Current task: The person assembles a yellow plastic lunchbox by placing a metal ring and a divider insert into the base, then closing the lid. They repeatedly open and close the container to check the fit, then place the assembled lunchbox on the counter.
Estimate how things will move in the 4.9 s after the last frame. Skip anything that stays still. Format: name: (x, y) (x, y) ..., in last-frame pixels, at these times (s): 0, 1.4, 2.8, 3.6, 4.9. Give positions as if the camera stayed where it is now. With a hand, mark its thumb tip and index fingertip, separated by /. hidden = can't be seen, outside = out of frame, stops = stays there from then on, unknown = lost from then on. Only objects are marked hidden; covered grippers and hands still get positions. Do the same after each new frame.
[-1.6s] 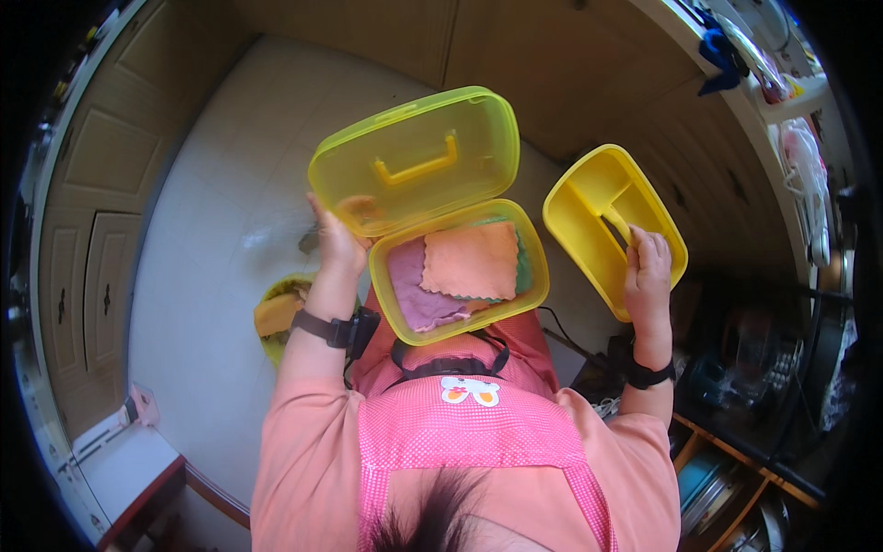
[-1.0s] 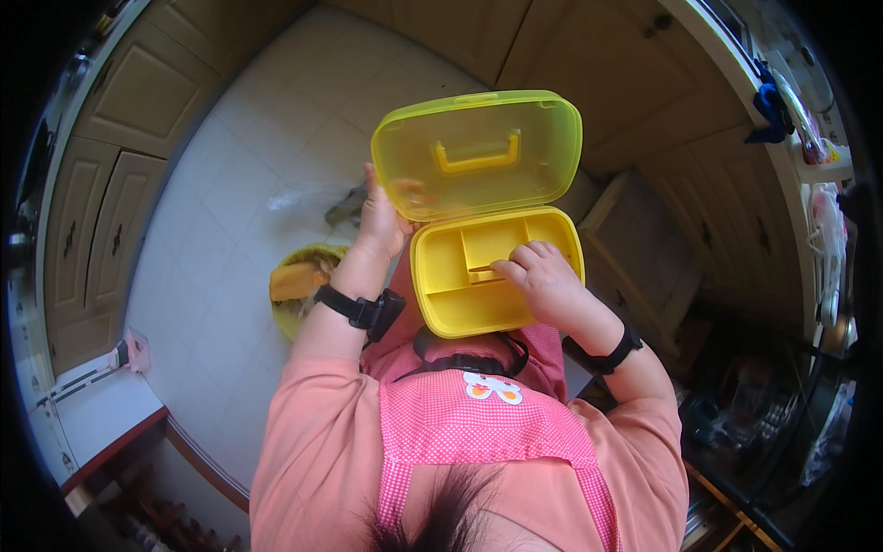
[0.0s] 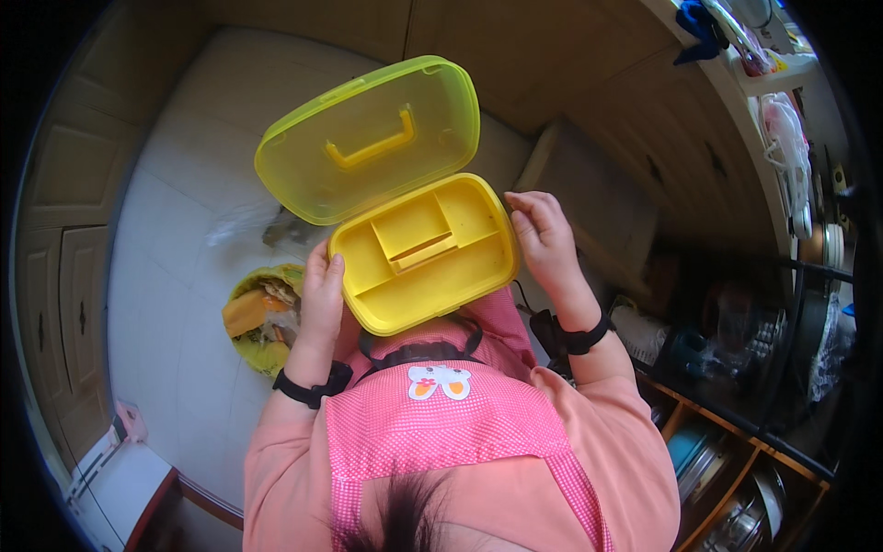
translucent yellow lunchbox with hinged lid: (400, 210) (399, 206) (395, 214) (399, 213) (417, 258)
left hand: (335, 254)/(334, 237) (415, 330)/(418, 312) (330, 266)/(333, 251) (346, 273)/(340, 248) (267, 272)/(293, 233)
right hand: (513, 217)/(507, 201) (460, 313)/(460, 302) (489, 227)/(496, 202) (480, 247)/(479, 208) (541, 259)/(520, 216)

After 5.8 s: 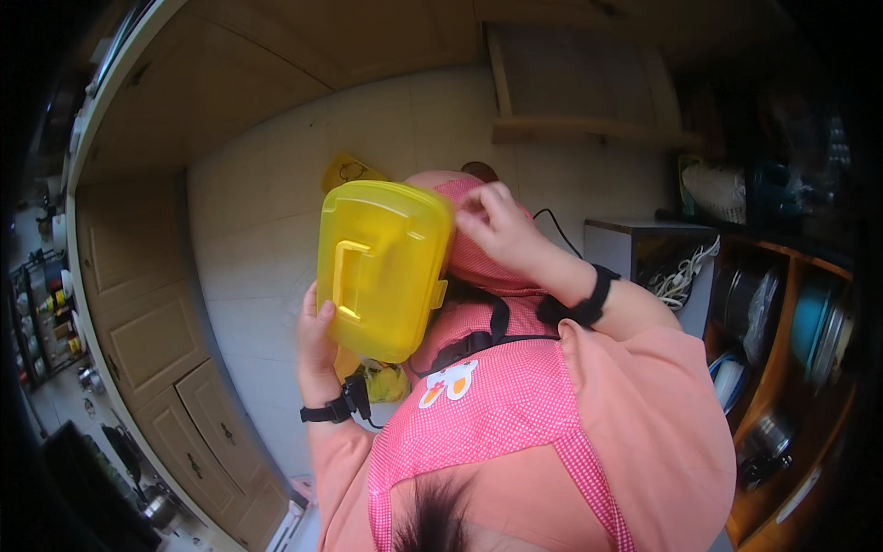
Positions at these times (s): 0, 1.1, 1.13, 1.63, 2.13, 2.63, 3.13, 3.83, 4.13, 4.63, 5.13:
translucent yellow lunchbox with hinged lid: (384, 270) (372, 259) (373, 259) (372, 260) (374, 260) (368, 263) (370, 270) (377, 303) (387, 311) (392, 304) (400, 305)
yellow divider tray with handle: (393, 272) (382, 262) (382, 262) (381, 263) (381, 263) (374, 267) (364, 271) (370, 290) (368, 302) (376, 294) (384, 296)
left hand: (329, 300)/(325, 275) (336, 310)/(334, 283) (337, 310)/(334, 283) (345, 314)/(333, 289) (344, 312)/(335, 287) (327, 318)/(329, 289) (328, 304)/(341, 283) unknown
right hand: (451, 228)/(455, 204) (421, 262)/(432, 268) (422, 262)/(433, 265) (428, 269)/(442, 260) (422, 259)/(428, 250) (420, 273)/(422, 231) (418, 276)/(424, 200) (456, 313)/(438, 304) (398, 265)/(364, 261) (382, 248)/(360, 235) (399, 257)/(371, 236)

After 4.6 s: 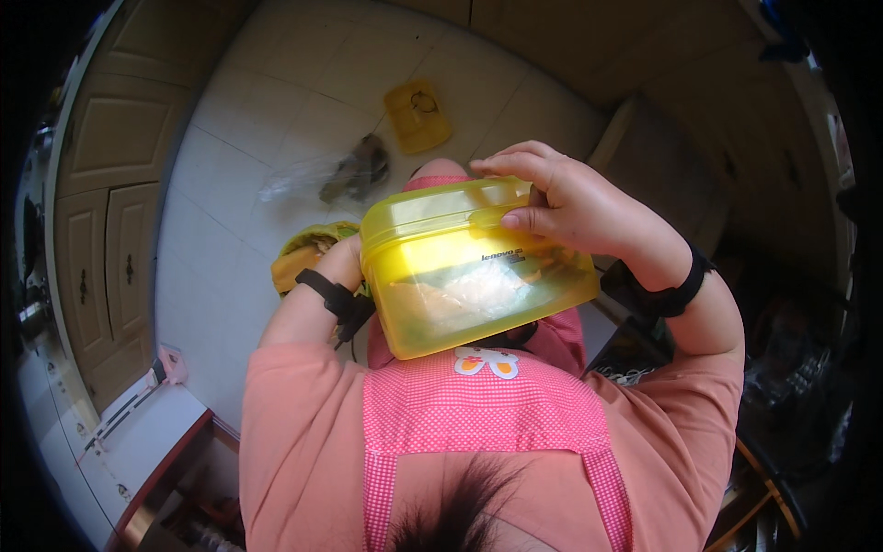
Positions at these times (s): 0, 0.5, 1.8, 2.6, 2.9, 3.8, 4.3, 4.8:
translucent yellow lunchbox with hinged lid: (472, 268) (472, 272) (460, 263) (449, 258) (456, 260) (459, 269) (490, 218) (544, 234)
yellow divider tray with handle: (462, 247) (461, 252) (453, 241) (454, 237) (459, 240) (469, 253) (491, 245) (525, 272)
right hand: (506, 213)/(488, 184) (505, 230)/(489, 191) (482, 214)/(464, 184) (545, 312)/(541, 187) (523, 330)/(533, 221) (524, 328)/(569, 223) (555, 322)/(590, 230) (642, 199)/(639, 172)

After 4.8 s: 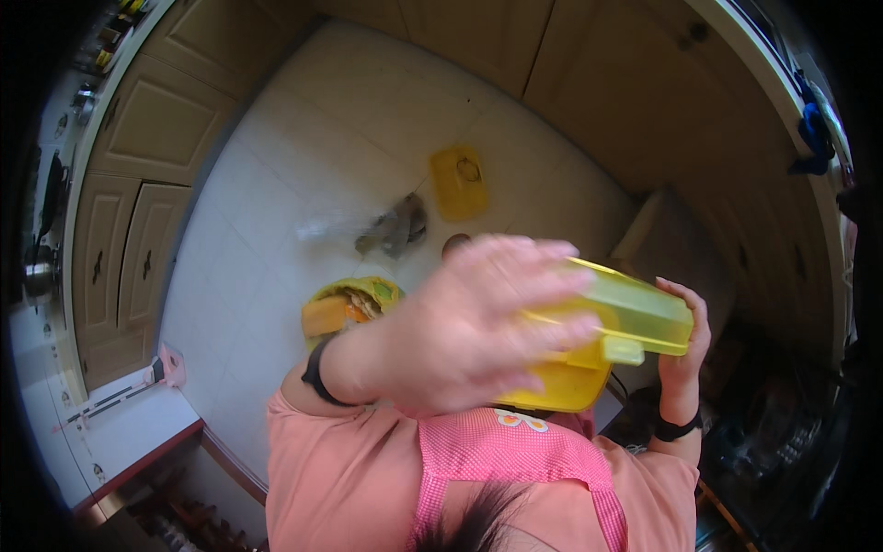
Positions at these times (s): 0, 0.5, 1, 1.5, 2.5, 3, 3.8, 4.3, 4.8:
translucent yellow lunchbox with hinged lid: (586, 345) (592, 351) (603, 392) (606, 391) (594, 375) (558, 290) (557, 284) (559, 287) (547, 330)
yellow divider tray with handle: (566, 375) (559, 380) (568, 424) (571, 424) (556, 399) (525, 330) hidden hidden hidden
yellow divider tray with handle: (458, 184) (458, 184) (458, 184) (458, 184) (448, 190) (385, 174) (526, 326) (532, 328) (534, 338)
thin metal ring: (468, 170) (468, 170) (449, 182) (388, 202) (410, 178) stops
left hand: (523, 346)/(564, 304) (455, 194)/(453, 190) (454, 208)/(453, 203) (415, 222)/(408, 217) (436, 227)/(433, 230) (315, 200)/(318, 186) (500, 247)/(498, 234) (477, 268)/(485, 248) (430, 258)/(475, 256)
right hand: (666, 309)/(667, 285) (719, 321)/(710, 316) (740, 362)/(742, 351) (733, 357)/(736, 345) (727, 351)/(726, 340) (674, 263)/(662, 265) (673, 241)/(658, 246) (666, 257)/(667, 243) (614, 395)/(658, 324)

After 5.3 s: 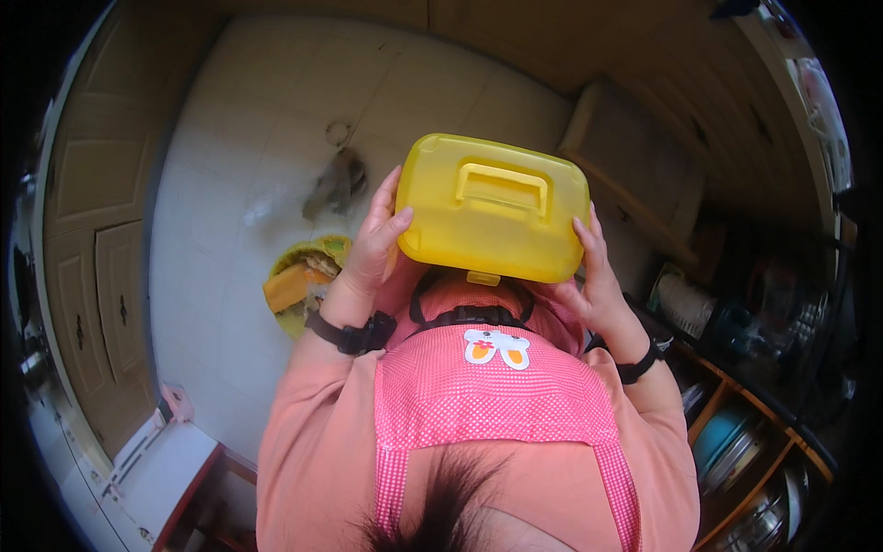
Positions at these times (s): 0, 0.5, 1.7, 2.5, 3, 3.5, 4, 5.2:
translucent yellow lunchbox with hinged lid: (494, 210) (474, 181) (457, 185) (453, 189) (449, 190) (453, 190) (444, 190) (458, 194)
yellow divider tray with handle: (493, 217) (477, 187) (469, 189) (466, 196) (463, 196) (467, 194) (458, 195) (470, 200)
left hand: (407, 208)/(404, 168) (414, 190)/(392, 134) (427, 222)/(407, 152) (418, 236)/(374, 188) (421, 243)/(387, 179) (422, 240)/(386, 179) (415, 243)/(381, 182) (433, 219)/(400, 169)
right hand: (548, 289)/(571, 222) (542, 163)/(540, 125) (488, 235)/(485, 241) (486, 246)/(492, 235) (482, 240)/(483, 238) (491, 241)/(481, 248) (485, 238)/(482, 238) (494, 249)/(492, 241)

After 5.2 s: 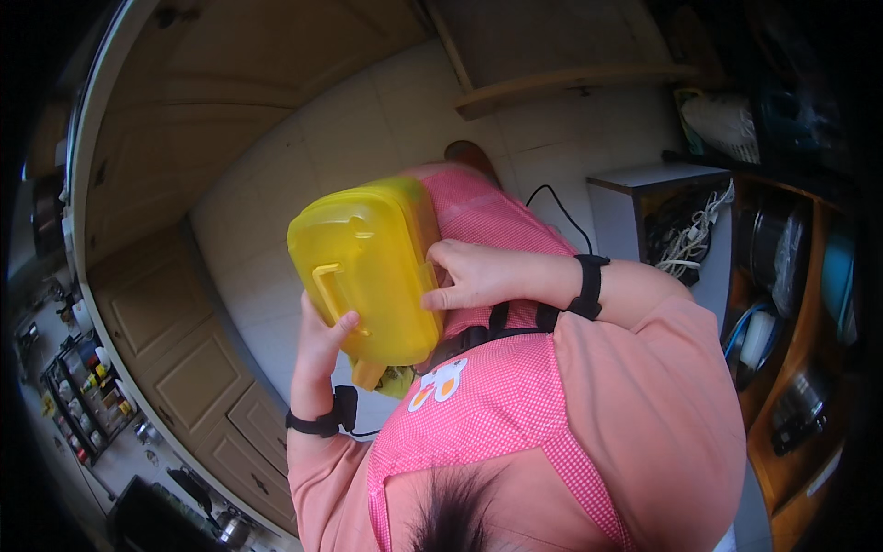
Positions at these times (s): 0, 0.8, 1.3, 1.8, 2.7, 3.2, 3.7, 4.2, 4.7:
translucent yellow lunchbox with hinged lid: (367, 269) (368, 270) (368, 269) (370, 273) (407, 294) (429, 310) (416, 311) (417, 305) (416, 281)
yellow divider tray with handle: hidden hidden hidden hidden (428, 275) (430, 331) (411, 315) (408, 300) (385, 255)
yellow divider tray with handle: (371, 273) (367, 277) (369, 277) (369, 282) (386, 297) (404, 307) (392, 298) (392, 282) (369, 242)
left hand: (357, 312)/(328, 278) (349, 323)/(324, 276) (362, 322)/(329, 275) (356, 320)/(328, 273) (345, 304)/(382, 261) (369, 273)/(402, 242) (340, 331)/(328, 261) (365, 315)/(349, 264) (343, 273)/(345, 235)
right hand: (420, 292)/(433, 270) (415, 305)/(430, 266) (389, 289)/(418, 228) (417, 293)/(428, 256) (415, 369)/(414, 356) (434, 295)/(369, 257) (423, 275)/(378, 234) (415, 268)/(383, 217) (397, 226)/(371, 220)

